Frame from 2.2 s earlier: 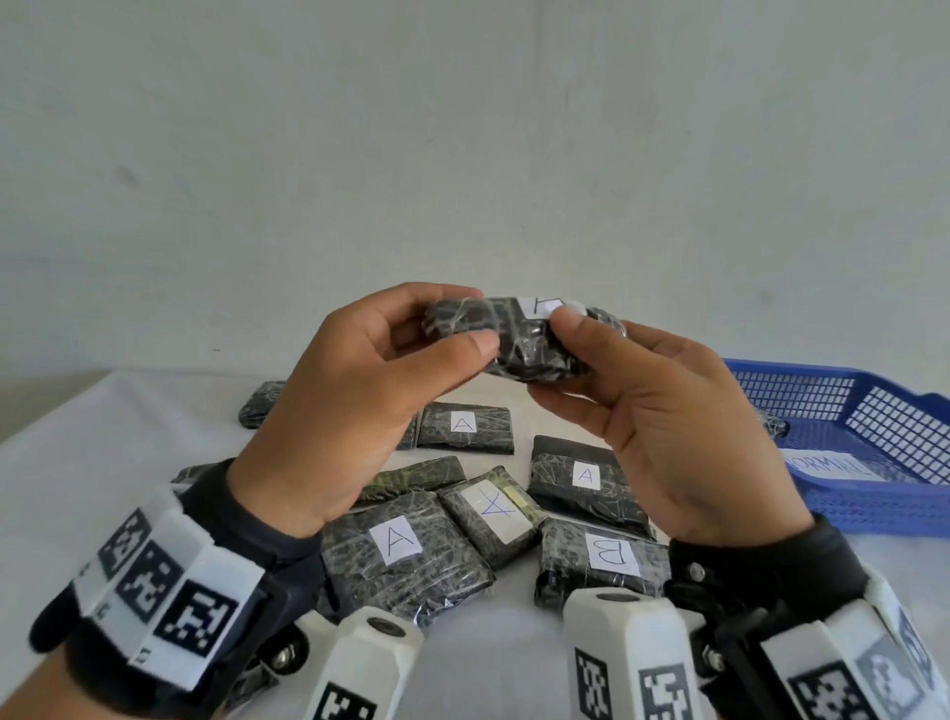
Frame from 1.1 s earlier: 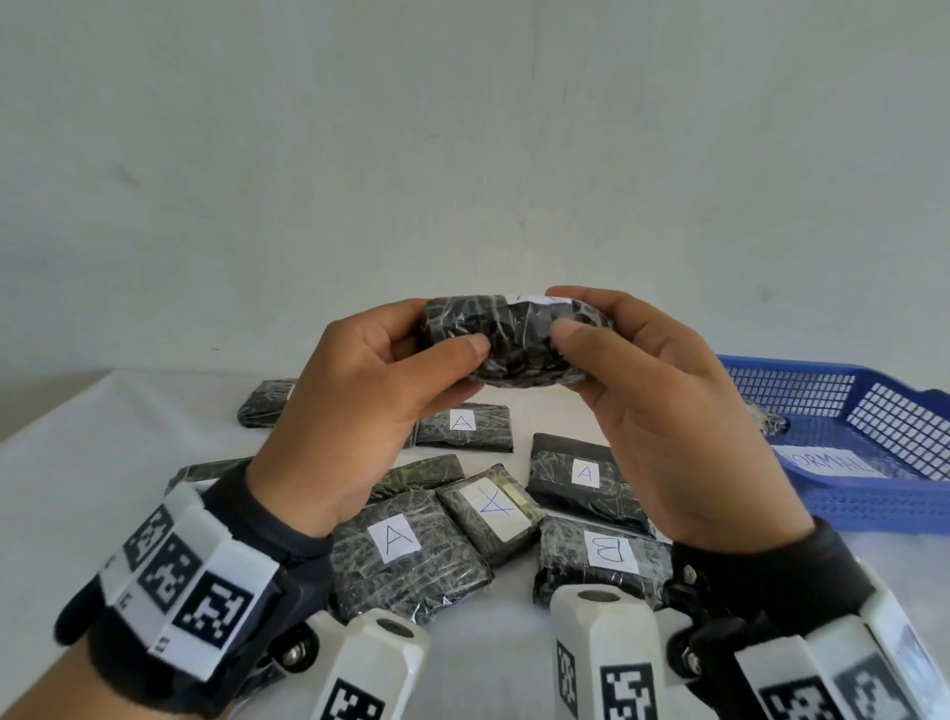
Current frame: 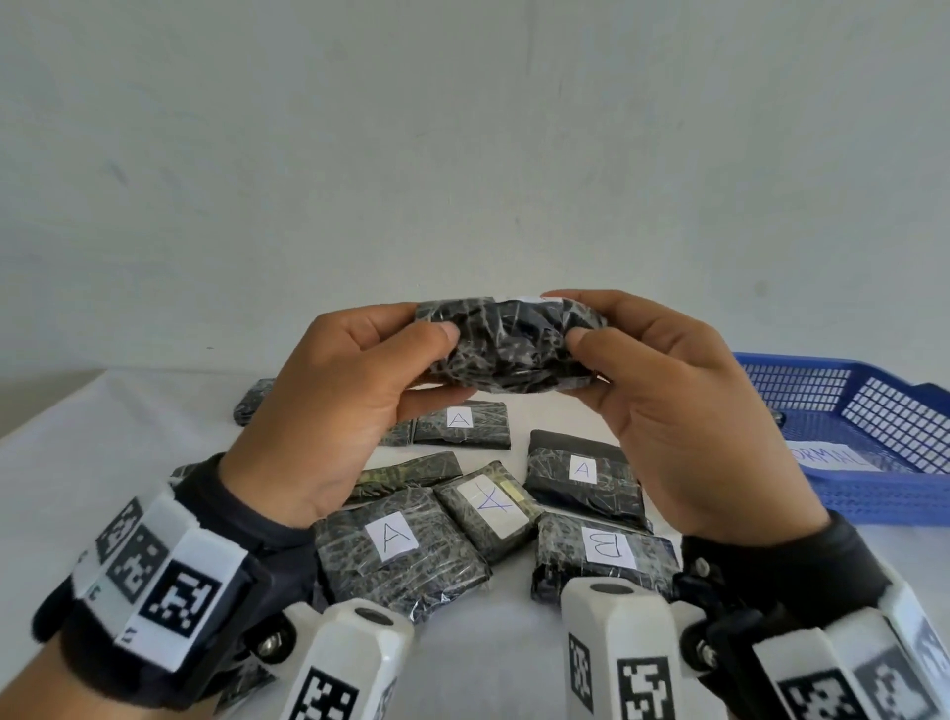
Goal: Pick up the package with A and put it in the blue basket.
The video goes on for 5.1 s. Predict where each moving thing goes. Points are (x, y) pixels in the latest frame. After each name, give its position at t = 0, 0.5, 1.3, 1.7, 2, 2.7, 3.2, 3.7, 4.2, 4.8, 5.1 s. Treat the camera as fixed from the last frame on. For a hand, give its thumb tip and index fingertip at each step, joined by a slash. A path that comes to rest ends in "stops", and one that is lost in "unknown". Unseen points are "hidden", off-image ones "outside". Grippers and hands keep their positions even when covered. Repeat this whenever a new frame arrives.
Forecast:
small black wrapped package labeled A: (509, 343) (506, 355) (515, 378) (518, 377) (493, 340) (511, 355) (515, 350) (510, 353) (532, 348) (535, 343) (473, 341)
left hand: (472, 342)/(483, 344) (463, 349)/(483, 345) (505, 344)/(513, 362) (493, 365)/(512, 363) (446, 327)/(467, 329) (475, 363)/(484, 351) (472, 336)/(483, 324) (471, 355)/(472, 326) (476, 341)/(483, 315) (499, 353)/(479, 325) (498, 345)/(521, 363)
right hand: (587, 342)/(548, 313) (559, 337)/(531, 331) (524, 354)/(533, 362) (515, 356)/(542, 361) (576, 319)/(546, 312) (527, 359)/(536, 313) (579, 336)/(551, 329) (525, 353)/(526, 335) (538, 346)/(545, 334) (551, 340)/(536, 345) (520, 343)/(487, 312)

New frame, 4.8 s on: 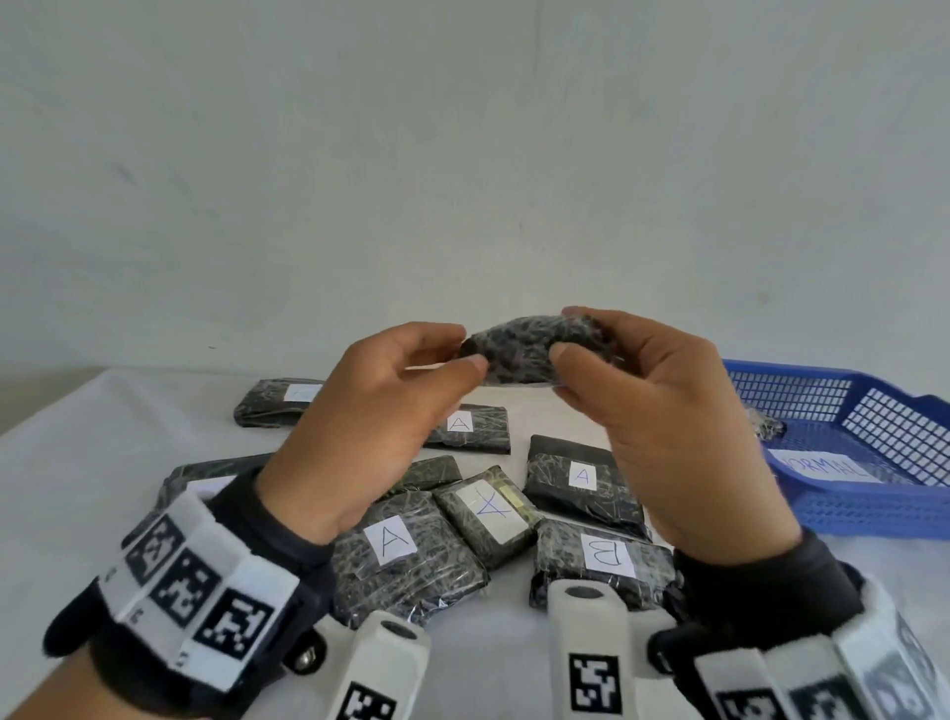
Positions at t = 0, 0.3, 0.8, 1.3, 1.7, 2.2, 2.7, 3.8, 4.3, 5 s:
small black wrapped package labeled A: (537, 349) (477, 346) (499, 383) (507, 387) (513, 397) (503, 385) (509, 358) (521, 385) (522, 379) (522, 370)
left hand: (501, 359)/(481, 331) (501, 351)/(523, 369) (491, 379)/(526, 369) (500, 383)/(523, 365) (513, 400)/(530, 384) (494, 405)/(498, 326) (513, 397)/(505, 326) (506, 396)/(514, 387) (505, 384)/(510, 381) (476, 379)/(467, 340)
right hand: (554, 346)/(539, 351) (523, 349)/(490, 318) (511, 383)/(504, 349) (505, 382)/(502, 366) (518, 381)/(504, 381) (520, 401)/(510, 327) (519, 401)/(515, 334) (519, 379)/(516, 382) (529, 370)/(523, 382) (568, 374)/(567, 354)

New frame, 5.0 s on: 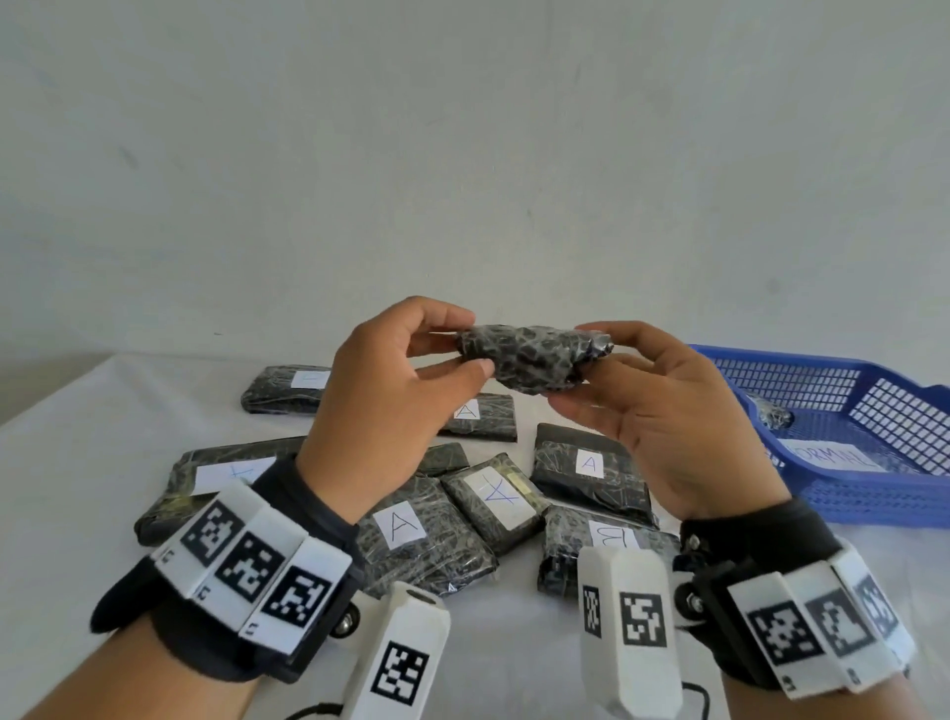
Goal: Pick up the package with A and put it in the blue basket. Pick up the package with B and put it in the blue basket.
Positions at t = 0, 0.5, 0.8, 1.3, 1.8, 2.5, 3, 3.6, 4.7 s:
small black wrapped package labeled A: (533, 356) (530, 347) (507, 347) (575, 349) (826, 378) (868, 369) (816, 407) stops
plump black wrapped package labeled B: hidden hidden hidden (704, 483) (704, 483) (704, 483) (704, 483) (704, 483) (547, 346)
left hand: (487, 366)/(479, 326) (500, 332)/(497, 339) (499, 345)/(520, 372) (513, 363)/(505, 344) (703, 378)/(695, 350) (766, 418)/(712, 379) (763, 420)/(709, 374) (662, 350)/(632, 357) (553, 264)/(583, 303)
right hand: (580, 361)/(579, 340) (550, 368)/(553, 334) (519, 411)/(520, 328) (594, 391)/(588, 303) (875, 405)/(822, 357) (892, 379)/(882, 353) (828, 409)/(813, 381) (705, 381)/(737, 390) (604, 265)/(572, 311)

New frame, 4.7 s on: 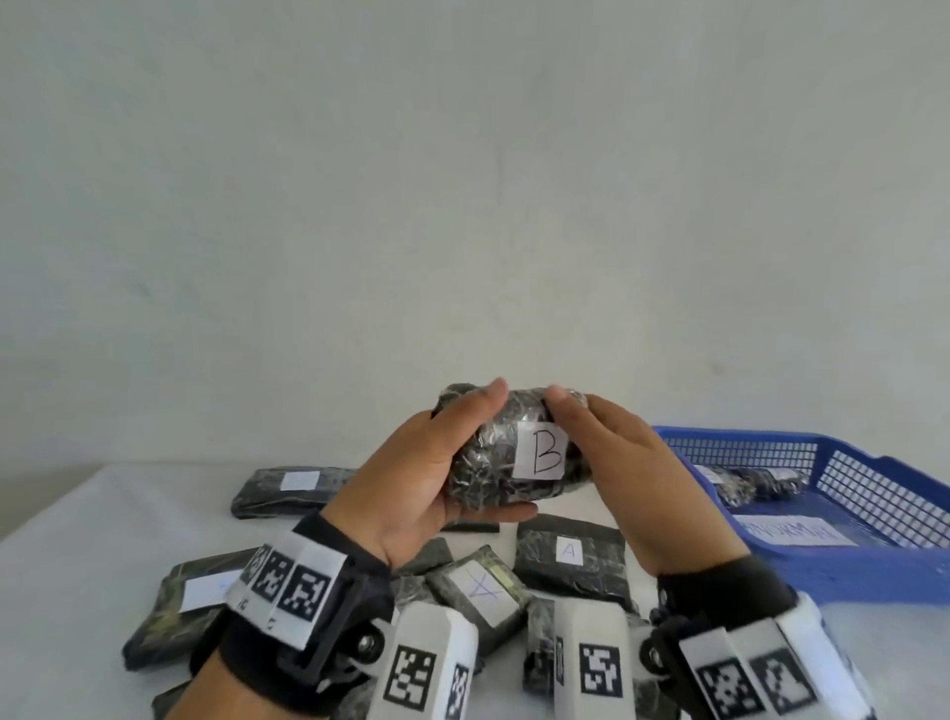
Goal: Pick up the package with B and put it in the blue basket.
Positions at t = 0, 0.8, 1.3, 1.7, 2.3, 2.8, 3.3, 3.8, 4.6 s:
plump black wrapped package labeled B: (514, 447) (537, 447) (541, 443) (544, 436) (525, 436) (532, 445) (541, 438) (534, 427) (546, 425)
left hand: (505, 392)/(536, 415) (521, 381)/(523, 423) (520, 405)/(525, 415) (511, 389)/(522, 403) (479, 366)/(485, 440) (509, 397)/(501, 426) (511, 385)/(515, 410) (487, 366)/(490, 414) (535, 391)/(533, 417)
right hand: (548, 386)/(530, 418) (565, 387)/(571, 419) (560, 406)/(562, 431) (566, 383)/(572, 425) (599, 372)/(589, 446) (568, 386)/(602, 456) (550, 388)/(565, 431) (599, 380)/(587, 401) (585, 383)/(572, 399)

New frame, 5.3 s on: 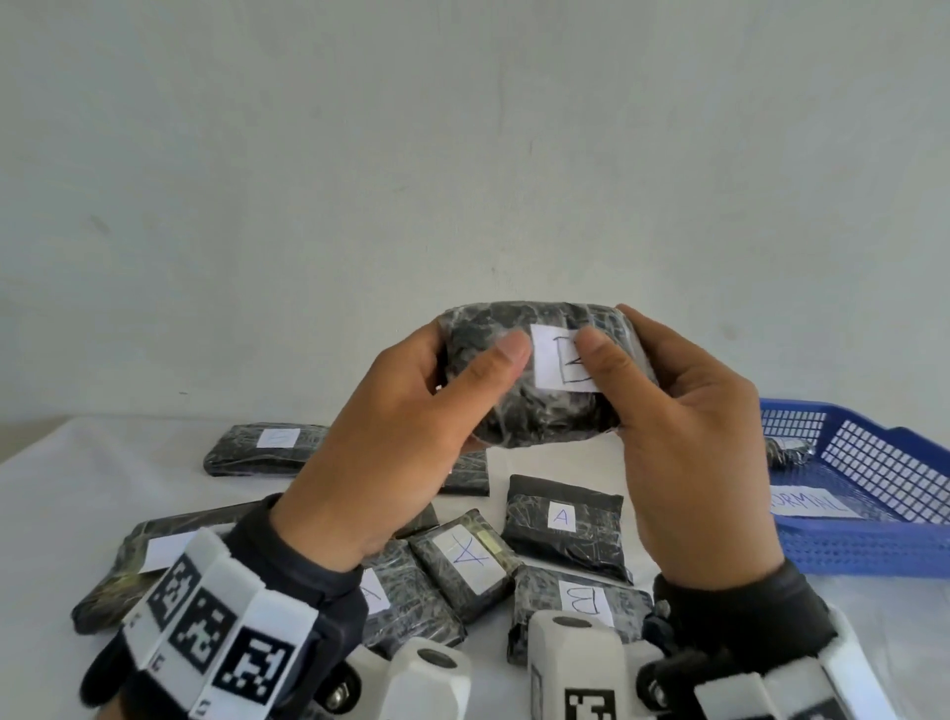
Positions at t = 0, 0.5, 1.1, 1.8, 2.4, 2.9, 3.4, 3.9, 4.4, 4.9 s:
left hand: (538, 336)/(537, 363) (483, 333)/(513, 341) (491, 335)/(523, 366) (524, 359)/(519, 348) (519, 350)/(497, 321) (470, 349)/(517, 362) (473, 337)/(512, 359) (481, 337)/(515, 352) (470, 325)/(481, 367) (514, 362)/(526, 345)
right hand: (593, 337)/(586, 318) (610, 335)/(593, 293) (545, 377)/(571, 320) (573, 338)/(554, 339) (576, 368)/(577, 347) (640, 352)/(595, 337) (614, 329)/(576, 332) (621, 329)/(558, 339) (573, 335)/(546, 356) (555, 352)/(553, 349)

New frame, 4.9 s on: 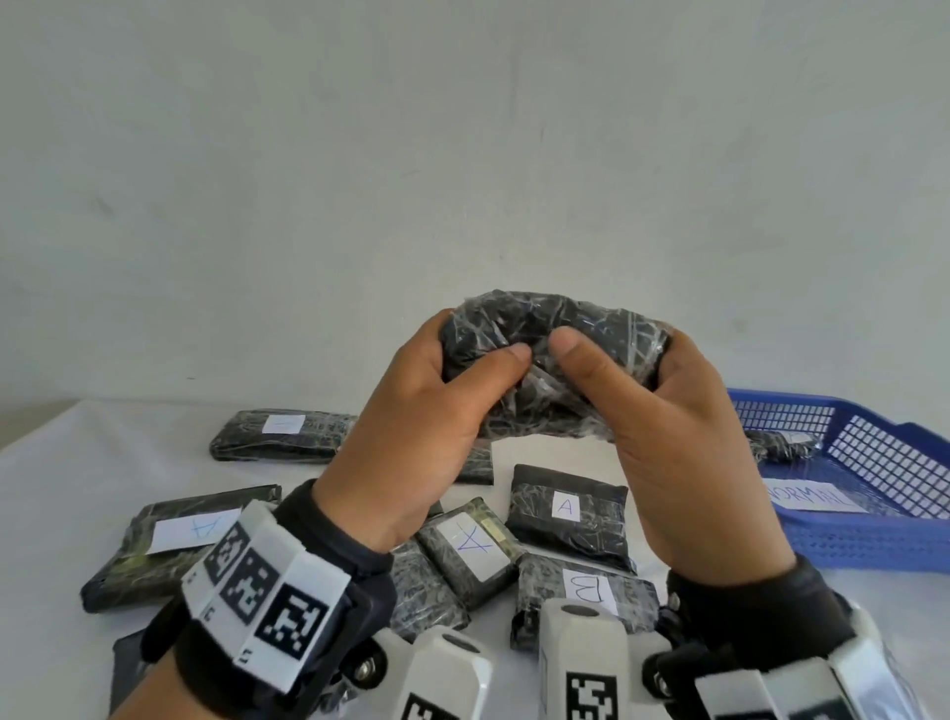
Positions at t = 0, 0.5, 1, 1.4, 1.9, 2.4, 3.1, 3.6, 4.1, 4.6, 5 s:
left hand: (525, 347)/(538, 329) (505, 331)/(538, 334) (492, 323)/(525, 336) (521, 350)/(541, 345) (501, 336)/(527, 342) (472, 318)/(517, 335) (498, 352)/(530, 355) (521, 353)/(542, 342) (518, 348)/(532, 378) (495, 338)/(528, 376) (510, 346)/(533, 375)
right hand: (567, 337)/(564, 334) (621, 326)/(580, 334) (652, 320)/(589, 326) (610, 313)/(584, 340) (563, 336)/(569, 309) (629, 298)/(590, 297) (584, 365)/(574, 315) (544, 369)/(573, 313) (598, 354)/(568, 345) (633, 350)/(600, 349) (579, 352)/(572, 361)

